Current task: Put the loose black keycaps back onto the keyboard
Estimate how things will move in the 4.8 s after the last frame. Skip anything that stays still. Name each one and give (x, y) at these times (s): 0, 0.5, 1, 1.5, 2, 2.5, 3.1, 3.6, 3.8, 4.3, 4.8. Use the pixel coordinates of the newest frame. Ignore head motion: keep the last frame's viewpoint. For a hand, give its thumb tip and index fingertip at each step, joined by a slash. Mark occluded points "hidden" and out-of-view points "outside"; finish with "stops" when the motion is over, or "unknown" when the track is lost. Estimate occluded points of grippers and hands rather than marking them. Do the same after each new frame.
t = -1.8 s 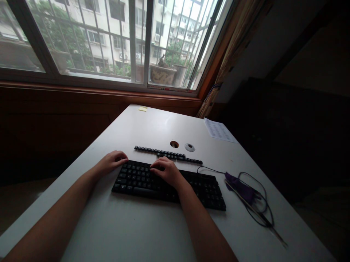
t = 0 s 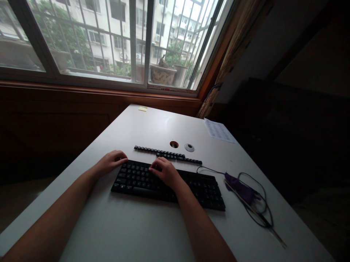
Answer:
black keycap: (157, 154) (157, 154) (157, 154) (157, 154) (157, 154) (157, 154) (157, 154) (157, 156) (155, 157) (154, 159) (155, 163)
right hand: (150, 170)/(152, 170) (150, 172)/(150, 170) (150, 173)/(149, 169) (153, 167)/(151, 164) (151, 170)/(150, 163) (153, 169)/(150, 162) (161, 161)/(157, 154) (159, 162)/(157, 153) (159, 163)/(155, 153) (156, 164)/(150, 159) (156, 164)/(153, 165)

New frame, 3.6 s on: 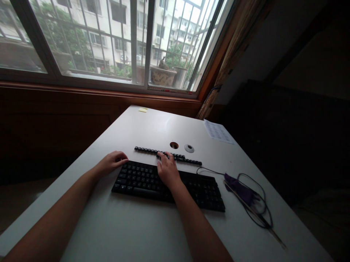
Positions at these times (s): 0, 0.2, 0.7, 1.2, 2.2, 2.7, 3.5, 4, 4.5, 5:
black keycap: (157, 156) (155, 158) (154, 160) (155, 164) (157, 163) (154, 169) (155, 171) stops
right hand: (160, 163)/(157, 153) (159, 163)/(155, 154) (156, 165)/(151, 160) (156, 164)/(154, 165) (159, 164)/(156, 162) (157, 169)/(154, 167) (157, 172)/(154, 168) (156, 173)/(153, 171) (156, 173)/(153, 171) (156, 174)/(154, 174)

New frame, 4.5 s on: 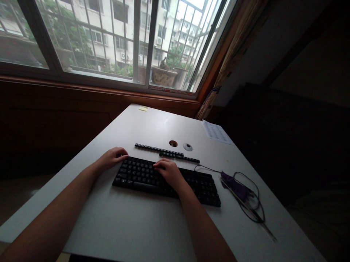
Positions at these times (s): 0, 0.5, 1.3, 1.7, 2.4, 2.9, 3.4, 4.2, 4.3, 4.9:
left hand: (128, 156)/(127, 158) (128, 156)/(128, 157) (127, 156)/(127, 157) (127, 156)/(127, 158) (130, 166)/(133, 160) (139, 177)/(141, 164) (139, 178)/(142, 165) (142, 170)/(147, 165) (147, 165)/(151, 165) (158, 155)/(160, 153)
right hand: (156, 168)/(153, 167) (156, 170)/(154, 170) (152, 181)/(153, 169) (151, 186)/(152, 168) (150, 189)/(152, 170) (185, 178)/(182, 170) (219, 192)/(216, 182) stops

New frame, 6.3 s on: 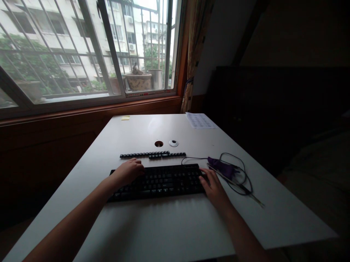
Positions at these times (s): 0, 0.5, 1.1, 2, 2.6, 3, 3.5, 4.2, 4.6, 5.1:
left hand: (143, 173)/(144, 174) (142, 172)/(142, 177) (140, 173)/(144, 169) (113, 170)/(115, 170) stops
right hand: (202, 178)/(199, 170) (202, 178)/(199, 170) (200, 178)/(197, 169) (141, 202)/(140, 178) (142, 202)/(140, 178) (141, 202)/(139, 178) (141, 201)/(140, 178) (141, 202)/(140, 178) (145, 185)/(144, 170) (156, 162)/(149, 154)

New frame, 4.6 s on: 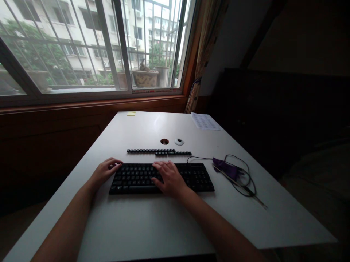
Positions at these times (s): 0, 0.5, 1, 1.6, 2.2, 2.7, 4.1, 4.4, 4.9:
black keycap: (156, 154) (157, 153) (152, 157) (153, 158) (157, 168) (155, 168) hidden hidden hidden
right hand: (153, 179)/(153, 166) (163, 159)/(156, 151) (157, 159)/(151, 155) (154, 160)/(152, 158) (158, 170)/(156, 169) (157, 171)/(154, 171) (156, 195)/(152, 173) (157, 194)/(155, 169) (157, 195)/(153, 173)

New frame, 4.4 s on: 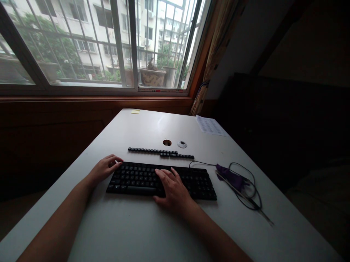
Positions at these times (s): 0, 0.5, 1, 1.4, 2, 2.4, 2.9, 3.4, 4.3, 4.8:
black keycap: (161, 154) (161, 154) (161, 154) (161, 154) (161, 154) (161, 154) (161, 155) (156, 158) (159, 163) (160, 169)
right hand: (155, 198)/(155, 170) (156, 198)/(153, 174) (155, 198)/(154, 173) (155, 197)/(154, 173) (155, 198)/(154, 174) (164, 174)/(161, 163) (167, 160)/(161, 152) (163, 161)/(156, 154) (162, 164)/(159, 158) (162, 171)/(159, 167)

